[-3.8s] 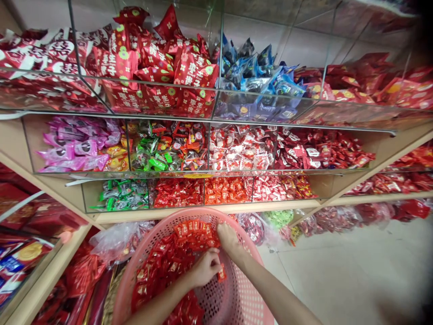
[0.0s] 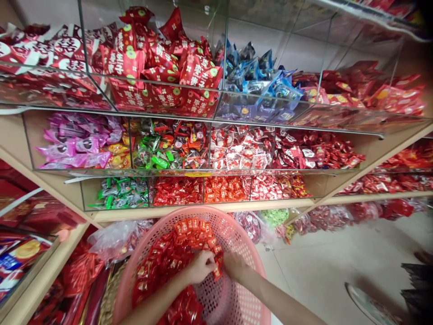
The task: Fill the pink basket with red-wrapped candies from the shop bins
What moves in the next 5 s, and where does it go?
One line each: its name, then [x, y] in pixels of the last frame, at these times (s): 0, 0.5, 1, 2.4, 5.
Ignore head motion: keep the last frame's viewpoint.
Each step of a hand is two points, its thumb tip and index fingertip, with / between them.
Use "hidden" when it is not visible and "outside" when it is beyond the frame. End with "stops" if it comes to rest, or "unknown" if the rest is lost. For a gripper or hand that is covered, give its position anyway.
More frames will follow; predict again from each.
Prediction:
pink plastic basket: [194, 280] [194, 280] [194, 280] [194, 280] [197, 271]
red-wrapped candy: [217, 270] [212, 272] [210, 249] hidden hidden
left hand: [214, 265]/[213, 269] [211, 265]/[209, 269] [212, 247]/[209, 253] [220, 240]/[216, 248] [167, 223]/[162, 217]
right hand: [226, 273]/[222, 269] [233, 272]/[222, 264] [231, 264]/[226, 267] [230, 274]/[228, 284] [214, 232]/[218, 234]

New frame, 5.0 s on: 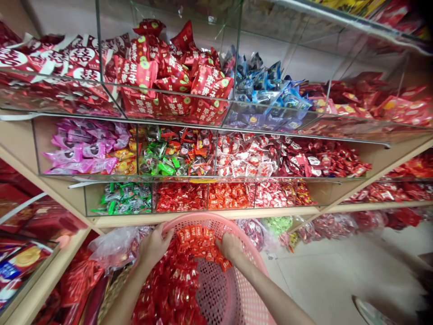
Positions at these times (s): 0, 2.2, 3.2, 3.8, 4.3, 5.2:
right hand: [218, 240]/[222, 242] [224, 233]/[220, 231] [220, 244]/[222, 245] [221, 216]/[224, 219] [223, 200]/[223, 199] [231, 218]/[231, 222]

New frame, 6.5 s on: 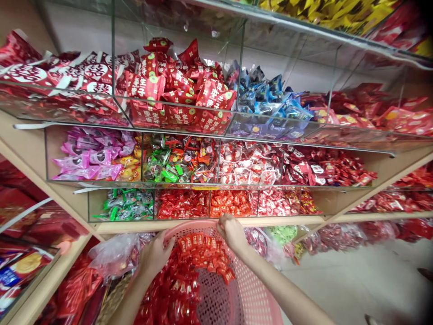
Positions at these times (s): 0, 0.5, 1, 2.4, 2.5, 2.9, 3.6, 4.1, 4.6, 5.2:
pink plastic basket: [206, 288] [206, 285] [206, 284] [202, 284] [202, 284] [202, 285] [202, 287] [205, 286] [204, 284] [199, 297]
red-wrapped candy: hidden [225, 204] [222, 210] [209, 230] [209, 230] [210, 233] hidden hidden hidden hidden
red-wrapped candy: hidden hidden hidden hidden hidden hidden hidden hidden [229, 204] [205, 237]
left hand: [171, 238]/[168, 231] [171, 238]/[167, 230] [171, 238]/[168, 230] [170, 238]/[168, 230] [170, 238]/[168, 230] [170, 238]/[167, 231] [171, 238]/[168, 230] [171, 238]/[168, 230] [171, 238]/[168, 230] [203, 248]/[204, 250]
right hand: [220, 224]/[220, 227] [225, 205]/[224, 207] [223, 209]/[222, 210] [212, 231]/[210, 234] unknown

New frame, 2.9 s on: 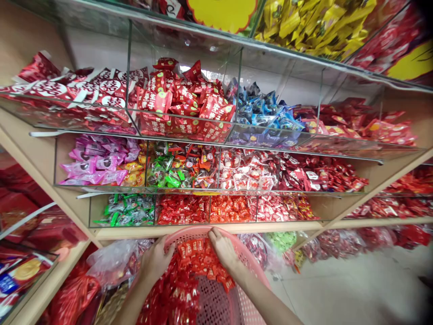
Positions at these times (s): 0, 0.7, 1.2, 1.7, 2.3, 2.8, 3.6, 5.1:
pink plastic basket: [203, 292] [203, 294] [205, 293] [205, 291] [201, 303] [201, 303] [201, 303] [206, 298]
red-wrapped candy: hidden hidden hidden [230, 210] [207, 242] [216, 249] hidden hidden
left hand: [171, 244]/[168, 237] [171, 244]/[168, 236] [172, 244]/[168, 236] [172, 244]/[169, 236] [205, 253]/[205, 255] [217, 257]/[215, 266] [236, 283]/[230, 291] [167, 243]/[167, 237]
right hand: [214, 240]/[210, 240] [207, 252]/[207, 245] [225, 217]/[224, 215] [229, 212]/[227, 213] [213, 235]/[212, 236] [223, 242]/[222, 242] [254, 268]/[248, 263] [254, 217]/[250, 216]

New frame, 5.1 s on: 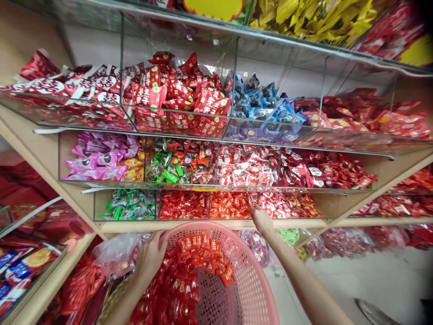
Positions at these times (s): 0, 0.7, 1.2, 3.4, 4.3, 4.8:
pink plastic basket: [203, 289] [203, 291] [203, 292] stops

